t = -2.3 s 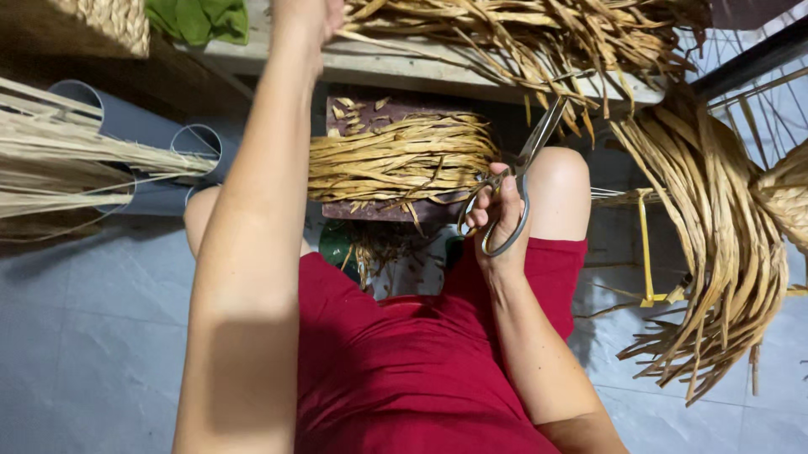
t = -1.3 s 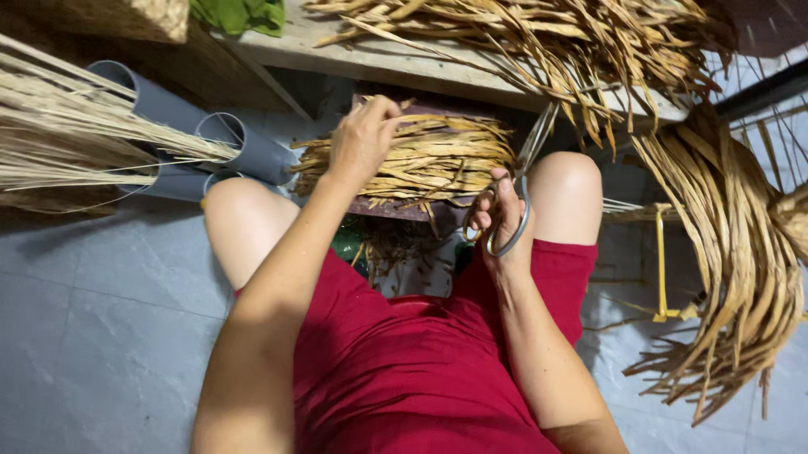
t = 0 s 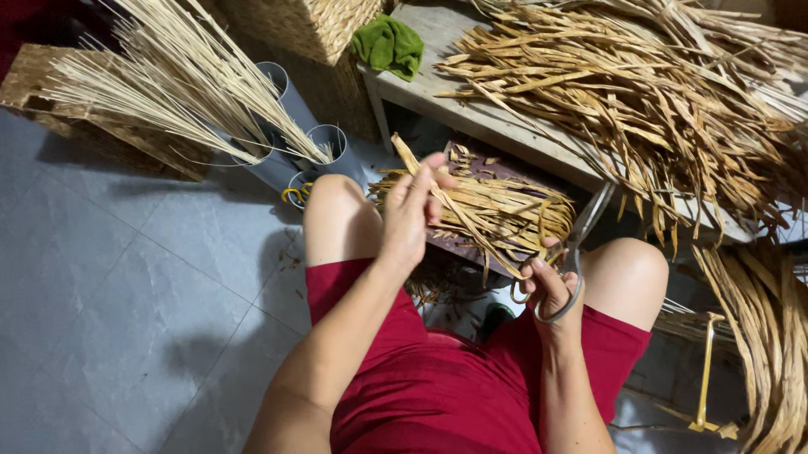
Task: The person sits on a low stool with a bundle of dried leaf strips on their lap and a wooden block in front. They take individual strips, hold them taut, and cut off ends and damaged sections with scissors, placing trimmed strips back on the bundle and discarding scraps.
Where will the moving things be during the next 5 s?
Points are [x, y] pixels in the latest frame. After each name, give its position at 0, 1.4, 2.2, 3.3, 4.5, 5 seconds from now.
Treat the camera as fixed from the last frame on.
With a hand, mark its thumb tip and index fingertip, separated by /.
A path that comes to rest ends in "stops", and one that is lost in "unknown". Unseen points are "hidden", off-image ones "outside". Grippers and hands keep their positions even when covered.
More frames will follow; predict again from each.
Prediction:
large metal scissors: [568, 252] [519, 243] [538, 248] [531, 256] [494, 260] [487, 264]
dried leaf strip: [457, 214] [493, 251] [487, 264] [494, 270] [472, 260] [465, 260]
left hand: [425, 170]/[443, 159] [489, 239]/[487, 233] [500, 252]/[491, 236] [489, 241]/[500, 227] [474, 235]/[468, 226] [470, 236]/[465, 228]
right hand: [537, 260]/[545, 241] [485, 263]/[504, 231] [503, 269]/[515, 237] [499, 277]/[504, 247] [468, 281]/[497, 246] [461, 285]/[478, 258]

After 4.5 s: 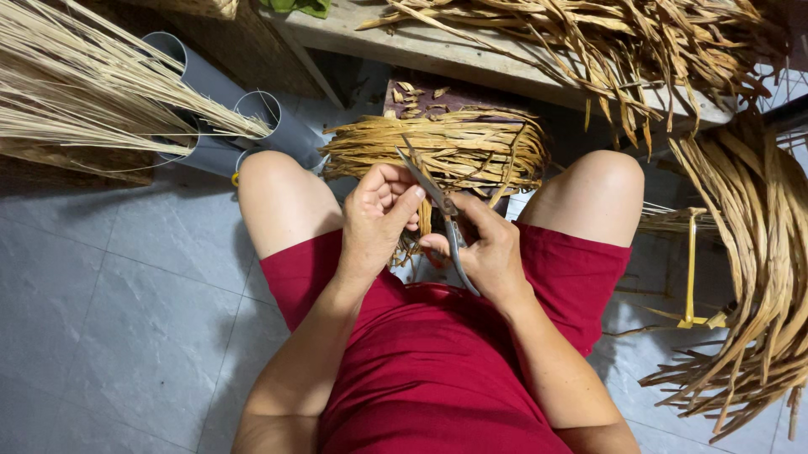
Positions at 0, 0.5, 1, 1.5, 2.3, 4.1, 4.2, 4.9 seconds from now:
large metal scissors: [447, 212] [443, 216] [417, 218] [405, 251] [453, 213] [583, 186] [582, 186] [558, 175]
dried leaf strip: [424, 217] [417, 219] [391, 218] [365, 297] [359, 256] hidden hidden hidden
left hand: [420, 190]/[413, 181] [417, 192]/[410, 184] [296, 174]/[295, 168] [337, 175]/[365, 184] [367, 179]/[384, 163] unknown
right hand: [423, 242]/[448, 196] [420, 245]/[434, 211] [424, 239]/[425, 205] [419, 250]/[415, 227] [435, 237]/[436, 208] [578, 184]/[568, 173] [576, 183]/[566, 174] [544, 174]/[538, 169]

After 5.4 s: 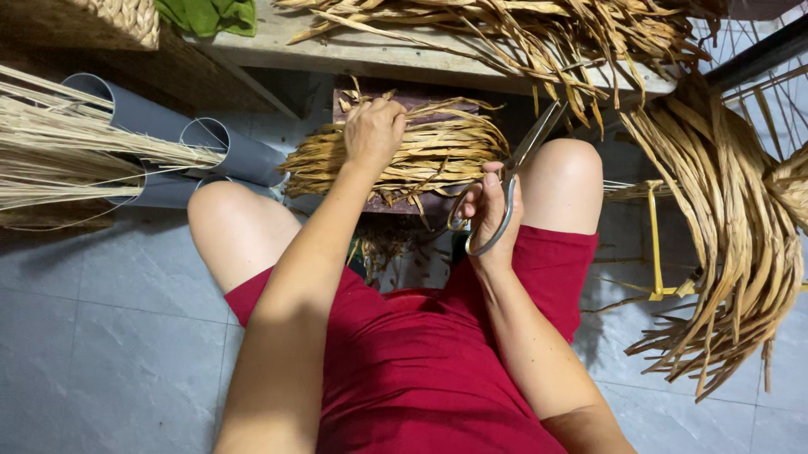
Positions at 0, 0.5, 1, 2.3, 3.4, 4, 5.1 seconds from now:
large metal scissors: [508, 174] [488, 177] [471, 161] [427, 199] [418, 215] [432, 204] [394, 214]
dried leaf strip: hidden hidden hidden [357, 228] [313, 215] [263, 230] [361, 228]
left hand: [403, 112]/[400, 112] [416, 129]/[413, 127] [428, 165]/[431, 155] [326, 180]/[325, 157] [258, 191]/[260, 173] [121, 213]/[130, 194] [372, 196]/[372, 197]
right hand: [493, 173]/[489, 168] [470, 175]/[472, 168] [444, 160]/[457, 150] [412, 223]/[420, 196] [405, 237]/[409, 222] [425, 201]/[413, 209] [383, 243]/[391, 218]

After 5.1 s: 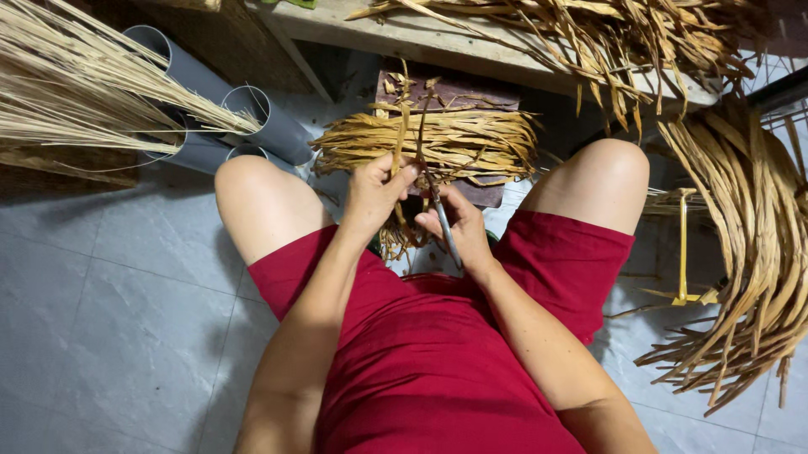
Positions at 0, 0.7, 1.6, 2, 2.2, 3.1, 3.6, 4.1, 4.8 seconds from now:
large metal scissors: [433, 192] [444, 199] [492, 183] [502, 181] [500, 179] [522, 175] [513, 176] [460, 205] [463, 190]
dried leaf strip: [399, 202] [351, 235] hidden hidden hidden hidden hidden hidden hidden
dried leaf strip: hidden hidden hidden hidden hidden hidden [445, 187] [374, 165] [374, 218]
left hand: [415, 170]/[414, 172] [370, 183]/[363, 180] unknown
right hand: [419, 219]/[428, 195] [426, 216]/[431, 208] [479, 177]/[474, 182] [488, 173]/[482, 177] [486, 173]/[481, 178] [491, 173]/[504, 162] [484, 189]/[494, 175] [449, 220]/[452, 206] [445, 214]/[463, 185]

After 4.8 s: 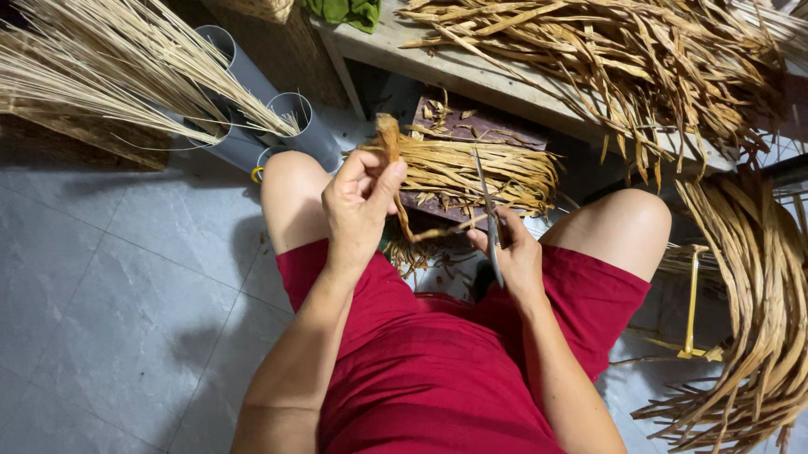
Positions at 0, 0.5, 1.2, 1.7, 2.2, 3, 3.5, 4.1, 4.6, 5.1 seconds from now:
large metal scissors: [490, 214] [468, 228] [497, 216] [532, 180] [473, 234] [484, 242] [468, 218] [410, 288] [468, 238] [450, 243]
dried leaf strip: [405, 227] [426, 229] [443, 233] [470, 217] [444, 217] [442, 228] [330, 221] [413, 248] [362, 256] [337, 284]
left hand: [401, 169]/[397, 169] [437, 204]/[428, 197] [446, 216]/[434, 209] [466, 235]/[459, 227] [444, 218]/[433, 208] [442, 218]/[434, 208] [161, 178]/[183, 169] [419, 188]/[442, 186] [389, 189]/[406, 190] [392, 229]/[403, 237]
right hand: [470, 234]/[489, 210] [447, 268]/[469, 214] [462, 247]/[479, 203] [482, 214]/[504, 172] [446, 271]/[476, 211] [447, 267]/[472, 216] [470, 237]/[475, 203] [410, 292]/[406, 263] [448, 260]/[451, 224] [441, 269]/[439, 251]

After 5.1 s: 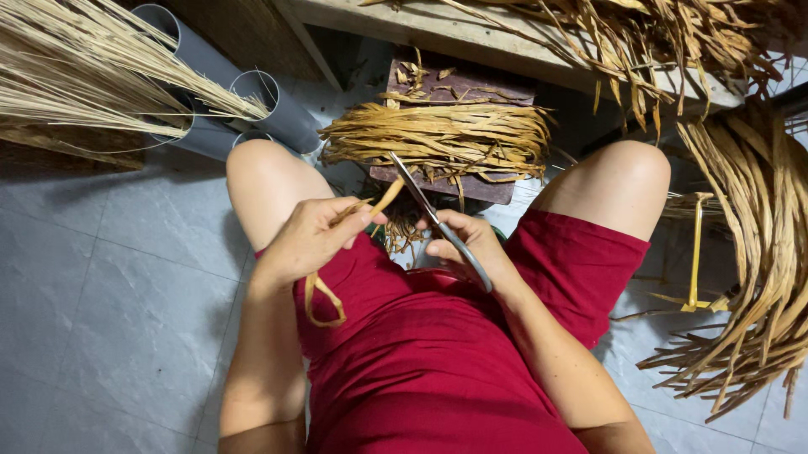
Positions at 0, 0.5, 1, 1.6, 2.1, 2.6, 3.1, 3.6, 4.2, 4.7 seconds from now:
large metal scissors: [434, 221] [483, 194] [485, 187] [495, 185] [488, 184] [495, 184] [534, 174] [531, 183] [480, 197] [495, 187]
dried leaf strip: [316, 280] [353, 217] hidden hidden hidden hidden hidden hidden hidden hidden
dried leaf strip: hidden hidden hidden hidden hidden hidden [513, 163] [468, 192] [403, 200] [408, 206]
left hand: [367, 216]/[381, 222] [282, 90]/[305, 96] unknown
right hand: [426, 249]/[424, 230] [464, 195]/[461, 193] [472, 185]/[468, 186] [482, 182]/[477, 179] [474, 181]/[470, 181] [479, 181]/[478, 181] [510, 173]/[524, 156] [502, 185]/[503, 184] [463, 201]/[474, 187] [473, 199]/[487, 183]

